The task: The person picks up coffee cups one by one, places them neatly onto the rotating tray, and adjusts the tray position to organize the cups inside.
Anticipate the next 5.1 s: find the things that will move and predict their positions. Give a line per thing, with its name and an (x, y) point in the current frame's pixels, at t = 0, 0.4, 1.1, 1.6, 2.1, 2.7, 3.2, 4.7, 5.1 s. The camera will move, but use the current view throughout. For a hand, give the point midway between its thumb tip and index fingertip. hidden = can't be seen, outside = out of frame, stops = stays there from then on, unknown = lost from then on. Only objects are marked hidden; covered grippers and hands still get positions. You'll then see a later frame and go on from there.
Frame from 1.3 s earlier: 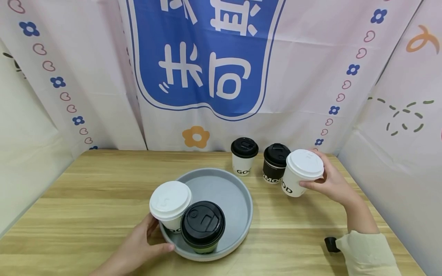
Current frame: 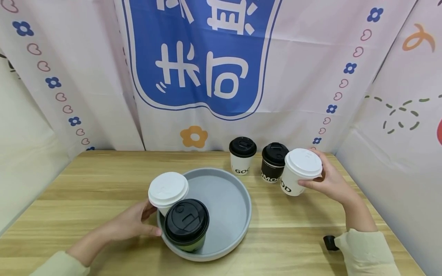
white cup with white lid: (300, 172) (299, 172) (297, 173) (290, 168) (275, 168) (251, 181) (239, 196) (227, 219) (227, 219)
right hand: (296, 165) (295, 165) (292, 166) (285, 162) (270, 163) (247, 176) (233, 190) (221, 214) (221, 215)

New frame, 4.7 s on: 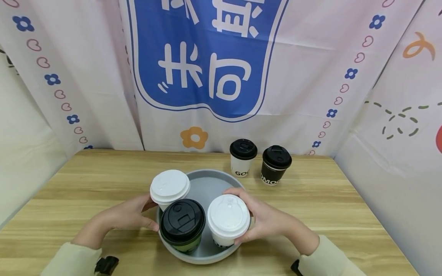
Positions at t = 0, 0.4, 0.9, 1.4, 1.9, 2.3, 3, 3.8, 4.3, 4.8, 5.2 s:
black cup with black lid: (275, 165) (275, 165) (275, 165) (275, 165) (275, 165) (275, 165) (274, 164) (273, 166) (277, 165) (283, 165) (286, 163)
right hand: (222, 217) (222, 217) (237, 207) (265, 179) (287, 158) (283, 154) (273, 157) (269, 158) (273, 158) (280, 157) (283, 157)

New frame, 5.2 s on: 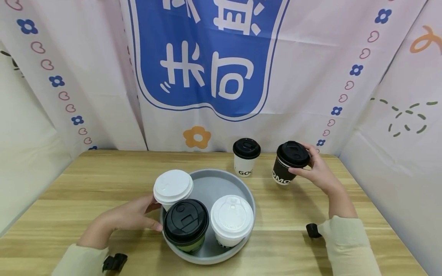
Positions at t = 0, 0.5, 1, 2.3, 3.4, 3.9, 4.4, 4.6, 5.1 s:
white cup with white lid: (175, 195) (175, 195) (175, 195) (175, 193) (180, 186) (182, 183) stops
green cup with black lid: (187, 225) (187, 225) (187, 225) (185, 224) (178, 218) (175, 214) stops
white cup with white lid: (231, 221) (231, 221) (231, 221) (231, 220) (220, 225) (214, 227) stops
left hand: (161, 207) (161, 208) (159, 209) (160, 227) (159, 212) (161, 207) (158, 219) (160, 227) (162, 234)

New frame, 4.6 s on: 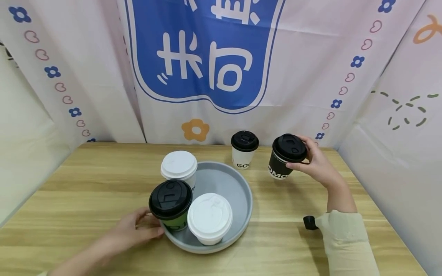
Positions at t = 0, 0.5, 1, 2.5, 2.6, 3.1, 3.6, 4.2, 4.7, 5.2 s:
white cup with white lid: (180, 174) (180, 174) (181, 174) (196, 166) (196, 166) stops
green cup with black lid: (172, 205) (172, 205) (172, 205) (170, 186) (169, 185) stops
white cup with white lid: (210, 219) (210, 219) (209, 219) (186, 217) stops
left hand: (157, 218) (160, 226) (164, 227) (157, 205) (157, 205) (156, 200) (157, 203) stops

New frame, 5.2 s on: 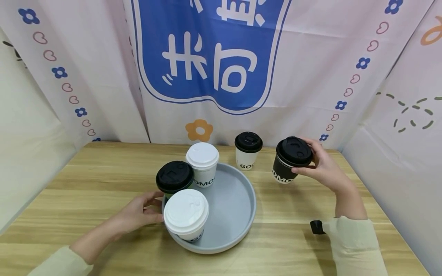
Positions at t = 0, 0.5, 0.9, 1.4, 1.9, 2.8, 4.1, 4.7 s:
black cup with black lid: (291, 159) (281, 163) (270, 166) (258, 173) (246, 183) (231, 205) (231, 212) (232, 212)
right hand: (288, 154) (278, 157) (267, 161) (254, 167) (241, 177) (227, 199) (227, 206) (244, 190)

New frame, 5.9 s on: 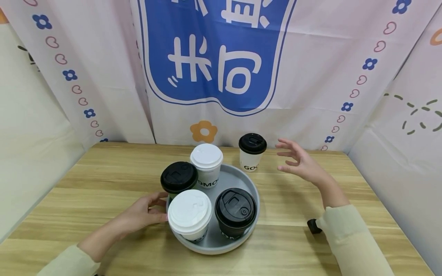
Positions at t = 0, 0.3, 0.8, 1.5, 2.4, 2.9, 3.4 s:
white cup with black lid: (251, 153) (251, 153) (251, 153) (251, 153) (252, 153) (263, 153) (271, 156)
right hand: (271, 152) (270, 148) (261, 147) (249, 146) (249, 147) (258, 146) (267, 151)

